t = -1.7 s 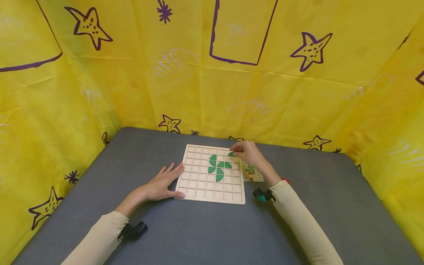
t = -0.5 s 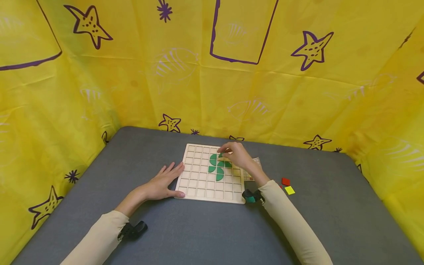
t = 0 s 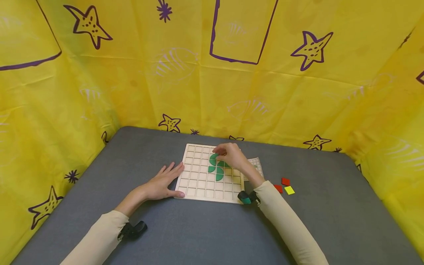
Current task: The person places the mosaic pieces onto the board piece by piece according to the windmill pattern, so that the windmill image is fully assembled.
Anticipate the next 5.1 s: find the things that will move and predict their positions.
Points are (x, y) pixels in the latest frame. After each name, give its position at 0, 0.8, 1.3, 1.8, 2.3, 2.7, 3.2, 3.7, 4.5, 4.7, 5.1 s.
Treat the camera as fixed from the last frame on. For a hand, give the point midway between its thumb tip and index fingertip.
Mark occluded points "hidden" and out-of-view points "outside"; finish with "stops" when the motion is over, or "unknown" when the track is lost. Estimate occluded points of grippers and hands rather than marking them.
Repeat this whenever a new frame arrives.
green quarter-circle tile: (215, 156) (205, 166) stops
right hand: (212, 156) (201, 163) (197, 166) (200, 166) (201, 165) (208, 162) (229, 159) (248, 162) (279, 176) (283, 180) (285, 182)

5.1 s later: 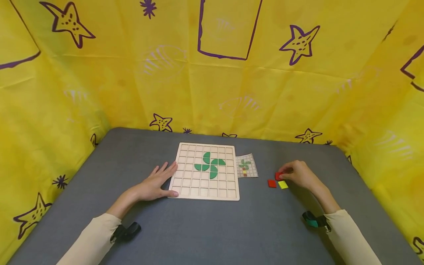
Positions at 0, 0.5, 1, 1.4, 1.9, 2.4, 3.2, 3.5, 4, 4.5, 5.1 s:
red square tile: (279, 176) (273, 171) (257, 168) (248, 169) (233, 168) (216, 170) (204, 174) stops
right hand: (278, 177) (272, 172) (257, 169) (245, 170) (229, 170) (214, 171) (200, 174) (201, 174) (201, 175) (203, 175) (221, 171)

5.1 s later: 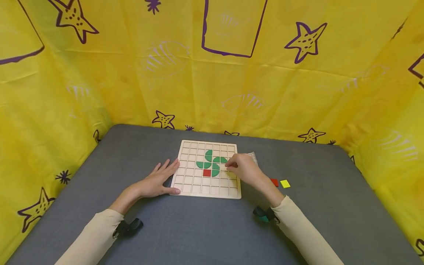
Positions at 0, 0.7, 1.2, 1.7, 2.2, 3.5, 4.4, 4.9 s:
yellow square tile: (285, 183) (285, 183) (285, 183) (285, 183) (287, 183) (267, 178) (234, 177) (220, 178)
right hand: (223, 169) (253, 170) (268, 175) (282, 182) (285, 186) (266, 178) (232, 176) (217, 177)

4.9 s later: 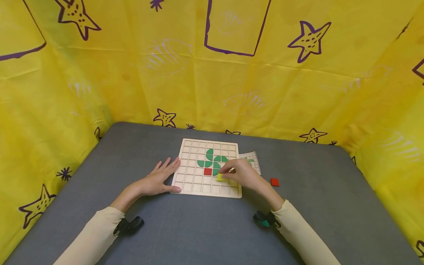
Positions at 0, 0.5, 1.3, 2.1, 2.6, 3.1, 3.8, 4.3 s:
yellow square tile: (221, 177) (211, 178) (208, 180) stops
right hand: (218, 176) (208, 178) (203, 179) (205, 179) (224, 173) (242, 172) (268, 175) (275, 183)

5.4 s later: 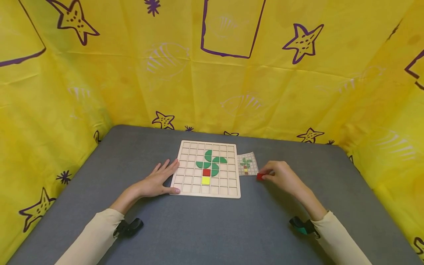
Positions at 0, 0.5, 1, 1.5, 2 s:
red square tile: (261, 177) (245, 176) (222, 182) (208, 186) (205, 188)
right hand: (260, 178) (244, 178) (220, 183) (206, 187) (202, 189)

